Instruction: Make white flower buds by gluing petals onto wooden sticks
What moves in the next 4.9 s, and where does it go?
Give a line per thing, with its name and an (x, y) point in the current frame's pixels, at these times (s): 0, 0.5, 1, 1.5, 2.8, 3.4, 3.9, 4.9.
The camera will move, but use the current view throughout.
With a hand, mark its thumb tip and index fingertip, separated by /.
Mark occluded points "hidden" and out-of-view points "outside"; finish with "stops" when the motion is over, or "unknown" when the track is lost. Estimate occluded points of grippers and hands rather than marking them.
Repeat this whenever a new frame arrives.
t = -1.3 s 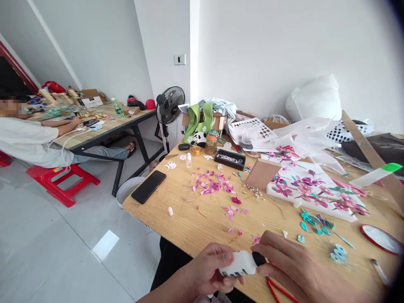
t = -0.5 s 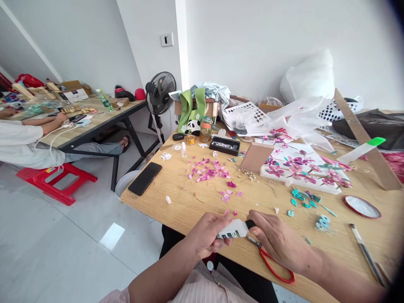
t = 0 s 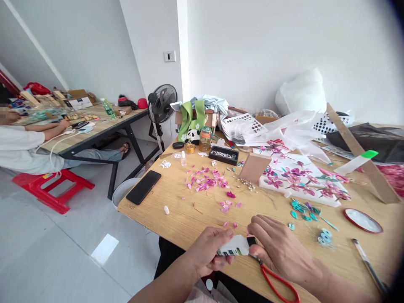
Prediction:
white glue bottle with black cap: (236, 246) (234, 237) (231, 237) (228, 242) (223, 254) (220, 225) (221, 225) (219, 187)
left hand: (235, 229)/(237, 250) (230, 226)/(233, 241) (225, 225)/(229, 241) (223, 225)/(227, 245) (222, 227)/(224, 257) (212, 207)/(221, 226) (214, 208)/(223, 226) (210, 181)/(218, 179)
right hand: (251, 252)/(255, 248) (249, 234)/(252, 241) (245, 235)/(246, 240) (244, 252)/(244, 246) (240, 260)/(243, 258) (233, 217)/(235, 228) (232, 217)/(231, 222) (226, 174)/(235, 184)

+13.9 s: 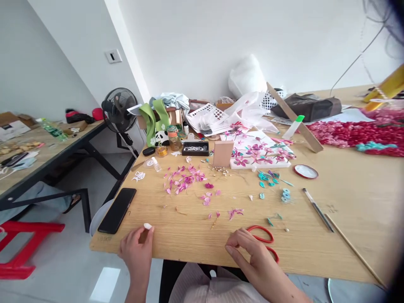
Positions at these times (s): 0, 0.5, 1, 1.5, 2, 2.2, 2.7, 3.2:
small white bud-shaped piece: (147, 226) (161, 226) (195, 225) (200, 221) (213, 184) (221, 182) (223, 186) (223, 186)
left hand: (148, 228)/(145, 229) (164, 227)/(159, 225) (199, 228)/(198, 227) (205, 226)/(204, 223) (219, 189)/(218, 186) (227, 188)/(227, 186) (227, 191)/(224, 189) (229, 192)/(225, 190)
right hand: (228, 244)/(231, 256) (236, 249)/(238, 262) (257, 242)/(254, 246) (250, 220)/(247, 222) (239, 212)/(237, 215) (237, 214)/(232, 217) (232, 216)/(229, 218) (232, 212)/(231, 219)

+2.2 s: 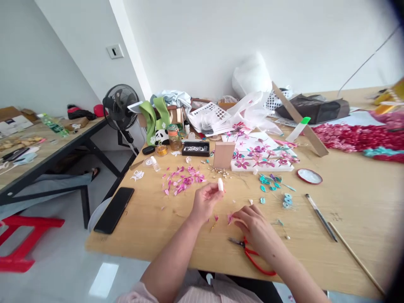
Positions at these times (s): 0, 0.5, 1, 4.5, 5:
small white bud-shaped piece: (220, 185) (222, 190) (223, 190) hidden (225, 202)
right hand: (236, 219)/(231, 221) (231, 221)/(228, 222) (231, 216)/(230, 223) (249, 117)/(250, 119) unknown

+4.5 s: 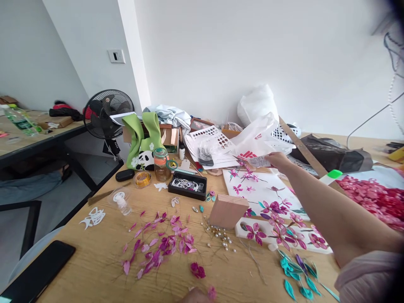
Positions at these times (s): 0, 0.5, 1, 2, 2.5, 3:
white plastic bag with red print: (259, 140) (258, 142) (258, 144) (258, 144) (264, 143) (276, 140)

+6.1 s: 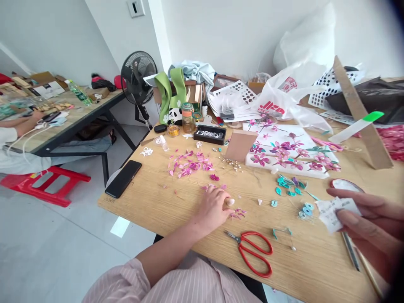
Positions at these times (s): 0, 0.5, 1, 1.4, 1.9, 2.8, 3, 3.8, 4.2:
small white bud-shaped piece: (230, 202) (231, 201) hidden hidden hidden (222, 193) (221, 193) (219, 197) (221, 196)
small white paper scrap: hidden (258, 201) (234, 195) (229, 196) (228, 199) (227, 195) stops
left hand: (235, 212)/(232, 202) (231, 203)/(232, 202) (232, 204)/(231, 205) (228, 203)/(229, 204) (228, 204)/(228, 206) (219, 195)/(221, 192) (217, 193)/(220, 193) (215, 190)/(221, 197) (218, 196)/(221, 194)

